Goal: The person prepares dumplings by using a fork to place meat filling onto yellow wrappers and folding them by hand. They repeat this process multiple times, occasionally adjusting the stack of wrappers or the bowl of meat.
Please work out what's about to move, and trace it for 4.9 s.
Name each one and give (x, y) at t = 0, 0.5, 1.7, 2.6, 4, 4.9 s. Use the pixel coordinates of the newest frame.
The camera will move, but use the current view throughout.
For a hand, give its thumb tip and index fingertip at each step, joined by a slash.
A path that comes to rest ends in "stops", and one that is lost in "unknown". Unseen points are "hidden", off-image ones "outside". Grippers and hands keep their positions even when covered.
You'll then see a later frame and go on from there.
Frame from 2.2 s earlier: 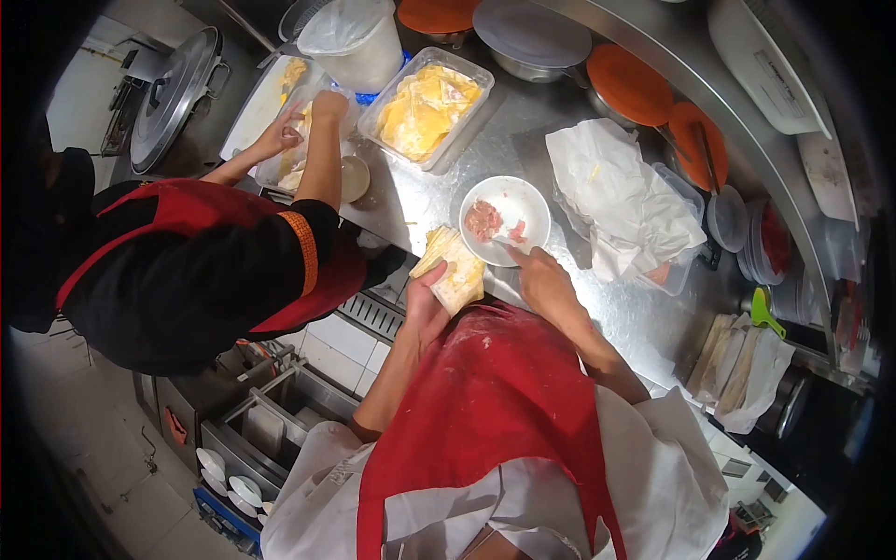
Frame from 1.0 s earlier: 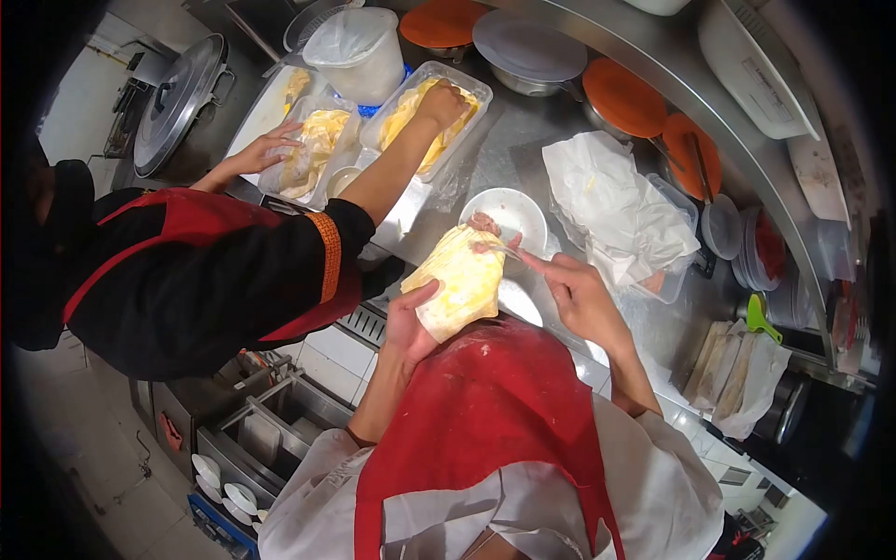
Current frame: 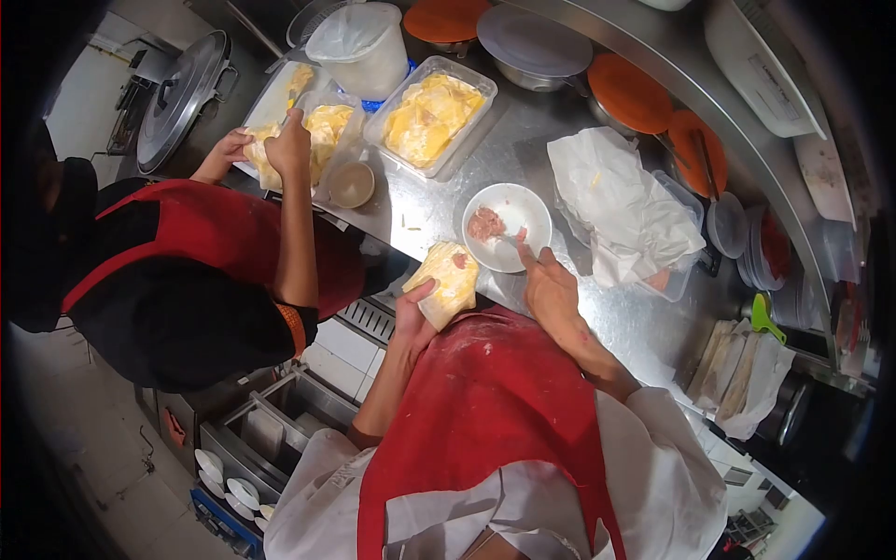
metal fork: (515, 242) (508, 246) (515, 257) (539, 265) (433, 95) (522, 235)
stack of yellow wrappers: (442, 283) (444, 281) (448, 271) (456, 247) (424, 265) (448, 277)
yellow dumpling wrapper: (445, 283) (447, 281) (453, 273) (468, 262) (420, 118) hidden
yellow dumpling wrapper: hidden hidden hidden hidden (429, 269) (452, 281)
left hand: (431, 280)/(450, 265) (433, 277)/(452, 264) (432, 284)/(445, 254) (482, 262)/(459, 219) (410, 273)/(423, 251) (438, 267)/(455, 259)
right hand: (530, 278)/(528, 240) (526, 281)/(516, 251) (549, 275)/(528, 255) (575, 293)/(543, 251) (441, 103)/(447, 98) (539, 262)/(526, 231)

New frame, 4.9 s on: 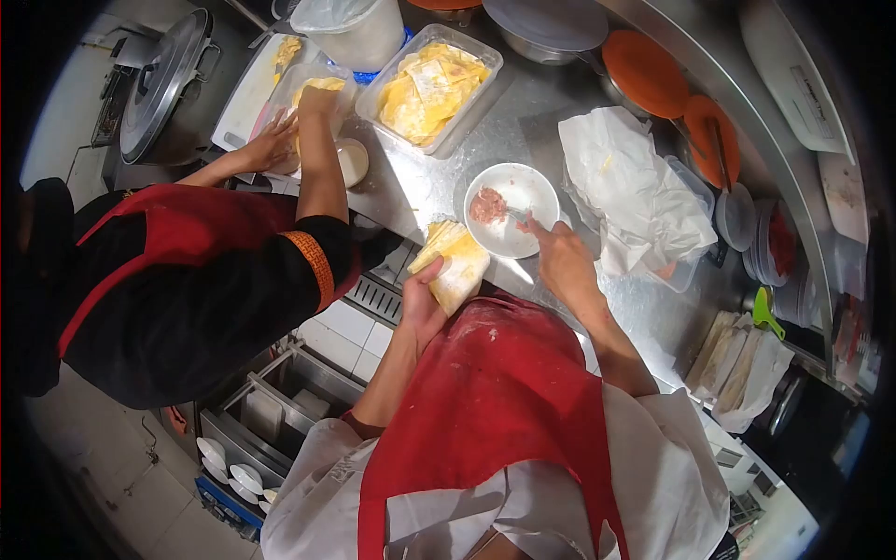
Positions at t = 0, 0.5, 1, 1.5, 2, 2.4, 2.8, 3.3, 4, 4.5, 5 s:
metal fork: (529, 221) (530, 223) (519, 239) (522, 263) (523, 237) (537, 237) (535, 234) (530, 245) (554, 254) (553, 256) (563, 255)
stack of yellow wrappers: (449, 265) (451, 266) (452, 266) (457, 271) (463, 257) (469, 254) (457, 244) (461, 247) (464, 236) (462, 234) (469, 238)
yellow dumpling wrapper: (454, 269) (455, 269) (455, 270) (460, 275) (466, 261) (473, 256) (462, 249) (463, 253) (475, 256) (477, 244) (482, 248)
left hand: (439, 256)/(456, 245) (441, 259)/(454, 249) (439, 262)/(451, 252) (431, 275)/(454, 255) (436, 258)/(462, 239) (435, 250)/(472, 229) (431, 251)/(451, 227) (423, 252)/(457, 226) (475, 261)/(458, 218) (500, 251)/(463, 208) (505, 251)/(472, 203)
right hand: (546, 250)/(533, 217) (555, 251)/(538, 223) (540, 268)/(527, 239) (551, 276)/(523, 262) (562, 266)/(535, 238) (567, 262)/(540, 231) (579, 256)/(549, 228) (560, 257)/(541, 238) (585, 279)/(562, 238) (578, 287)/(564, 240) (602, 280)/(583, 241)

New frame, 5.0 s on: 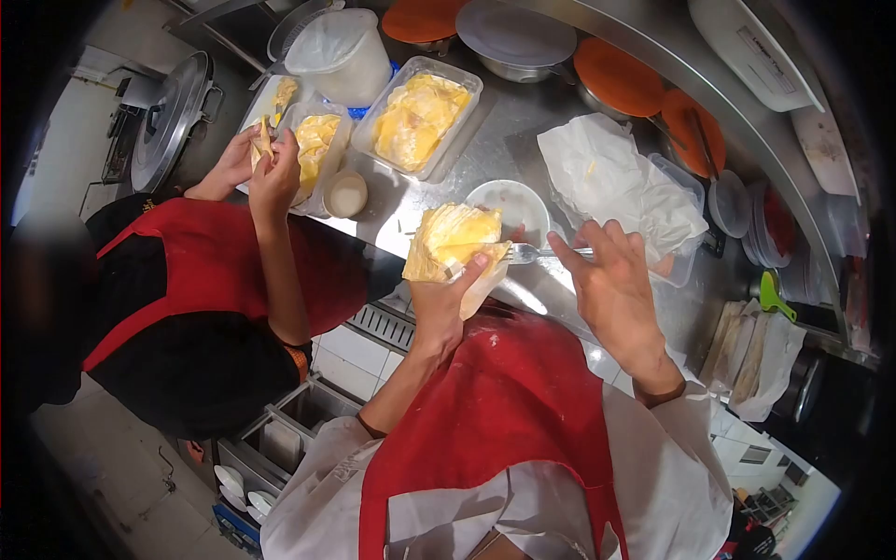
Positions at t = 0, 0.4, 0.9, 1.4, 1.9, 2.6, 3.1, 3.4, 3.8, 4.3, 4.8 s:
metal fork: (543, 253) (536, 259) (531, 248) (506, 282) (511, 279) (518, 274) (534, 203) (531, 261) (528, 256) (525, 246) (518, 246)
stack of yellow wrappers: (456, 248) (455, 249) (466, 266) (457, 282) (463, 289) (465, 278) (472, 277) (464, 263) (454, 252) (452, 250) (448, 246)
yellow dumpling wrapper: (469, 256) (468, 256) (477, 277) (468, 287) (475, 301) (475, 285) (484, 281) (477, 266) (469, 254) (468, 250) (464, 248)
left hand: (489, 256)/(457, 217) (494, 260)/(458, 221) (458, 258)/(470, 237) (456, 303)/(460, 258) (472, 303)/(465, 258) (456, 276)/(465, 244) (476, 271)/(475, 240) (459, 262)/(460, 236) (456, 260)/(448, 230) (454, 257)/(441, 227) (449, 255)/(442, 227)
right hand: (584, 273)/(560, 238) (572, 282)/(548, 244) (541, 261)/(533, 243) (507, 288)/(487, 272) (507, 276)/(506, 277) (507, 275)/(502, 265) (511, 257)/(516, 242) (552, 240)/(534, 252) (538, 278)/(514, 295) (532, 264)/(505, 280) (526, 269)/(502, 284)

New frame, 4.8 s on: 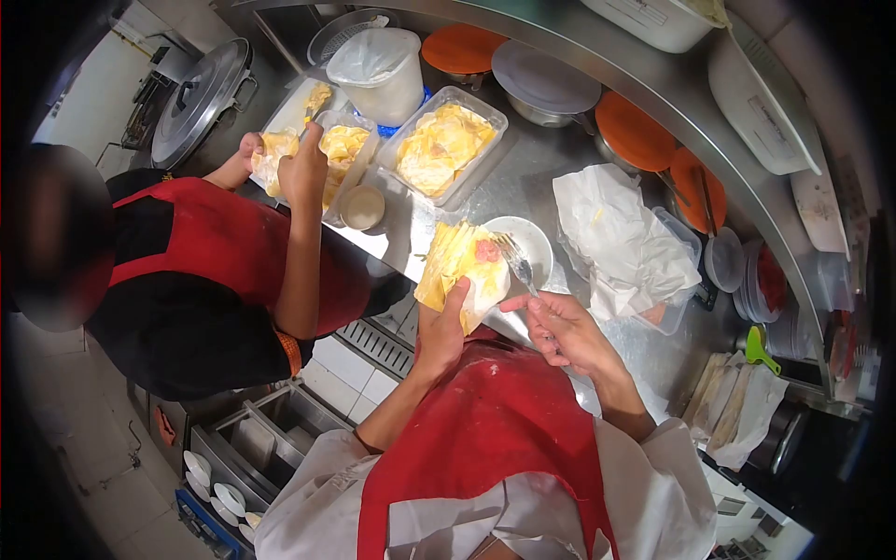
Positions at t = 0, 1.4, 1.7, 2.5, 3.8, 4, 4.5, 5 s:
metal fork: (526, 279) (523, 283) (515, 284) (517, 282) (515, 292) (512, 290) (524, 281) (560, 266)
stack of yellow wrappers: (462, 270) (453, 278) (449, 279) (460, 282) (451, 275) (452, 278) (469, 286) (470, 287)
yellow dumpling wrapper: (476, 274) (467, 281) (464, 282) (474, 287) (467, 279) (468, 281) (484, 291) (485, 291)
left hand: (462, 279)/(458, 253) (475, 281)/(456, 252) (475, 282)/(456, 255) (480, 284)/(464, 252) (473, 280)/(452, 254) (473, 282)/(456, 256) (484, 289)/(474, 253) (487, 290)/(476, 254)
right hand: (531, 300)/(507, 312) (528, 303)/(517, 323) (523, 306)/(513, 331) (532, 296)/(535, 302) (526, 310)/(506, 313) (520, 312)/(512, 294) (542, 297)/(534, 281) (544, 270)/(537, 267)

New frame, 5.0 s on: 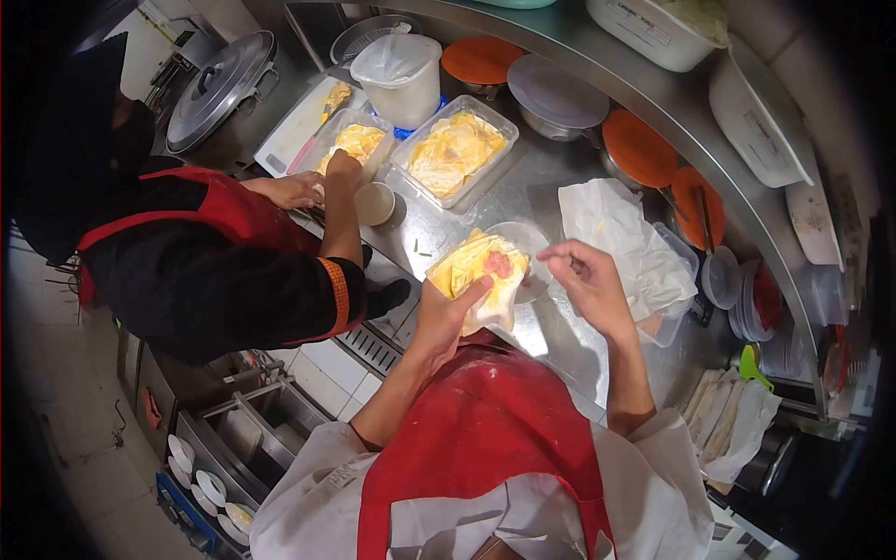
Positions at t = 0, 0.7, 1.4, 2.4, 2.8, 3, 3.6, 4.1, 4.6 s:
metal fork: (563, 262) (506, 224) (508, 251) (520, 249) (521, 282) (522, 281) (517, 289) (542, 269) (543, 293)
stack of yellow wrappers: (476, 279) (479, 288) (475, 290) (478, 291) (483, 297) (482, 296) (489, 301) (494, 298) (477, 274)
yellow dumpling wrapper: (490, 283) (491, 293) (488, 295) (490, 298) (492, 307) (492, 305) (498, 312) (507, 305) (494, 279)
left hand: (493, 281)/(483, 249) (485, 283)/(485, 259) (477, 267)/(484, 257) (481, 272)/(491, 260) (481, 275)/(499, 266) (485, 271)/(496, 261) (496, 277)/(504, 270) (507, 283)/(507, 268) (490, 270)/(485, 249)
right hand: (548, 264)/(541, 262) (506, 255)/(510, 261) (520, 267)/(517, 254) (519, 275)/(525, 267) (535, 292)/(530, 281) (532, 293)/(532, 282) (534, 303)/(529, 290) (542, 277)/(549, 268) (547, 307)/(524, 316)

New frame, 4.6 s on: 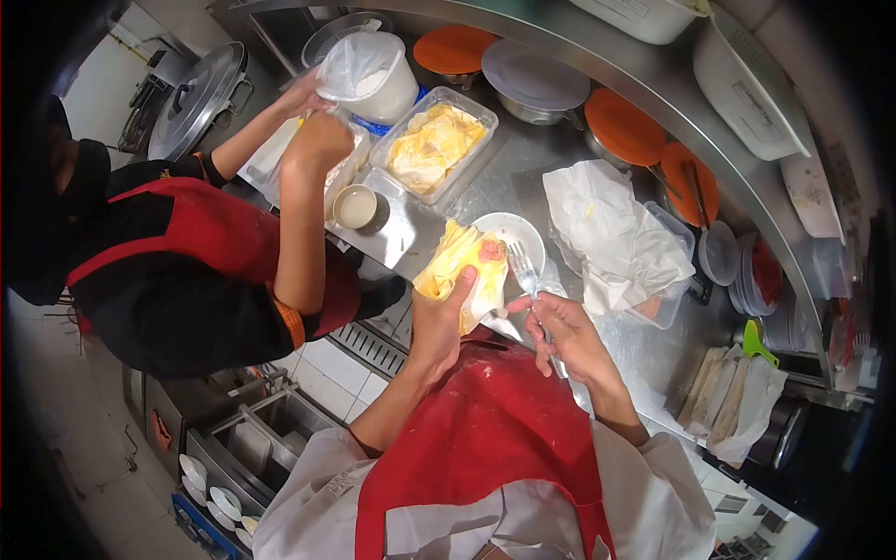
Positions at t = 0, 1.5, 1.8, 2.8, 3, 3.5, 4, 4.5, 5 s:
metal fork: (532, 287) (527, 260) (562, 262) (556, 261) (546, 260) (535, 219) (527, 291) (480, 281) (510, 297)
stack of yellow wrappers: (461, 273) (464, 274) (461, 272) (460, 264) (460, 261) (475, 289) (463, 276) (454, 280) (466, 271)
yellow dumpling wrapper: (479, 277) (482, 281) (481, 276) (479, 266) (479, 266) (489, 296) (480, 286) (470, 299) (497, 296)
left hand: (474, 268)/(468, 246) (469, 261)/(474, 237) (462, 259)/(468, 237) (462, 252)/(466, 228) (464, 254)/(466, 230) (473, 268)/(480, 253) (472, 271)/(473, 246) (460, 288)/(461, 260) (455, 276)/(478, 259)
right hand: (537, 302)/(513, 313) (550, 276)/(540, 255) (562, 278)/(546, 279) (553, 270)/(542, 254) (546, 272)/(532, 262) (514, 248)/(518, 247) (518, 287)/(507, 273) (489, 289)/(496, 273) (518, 308)/(507, 284)

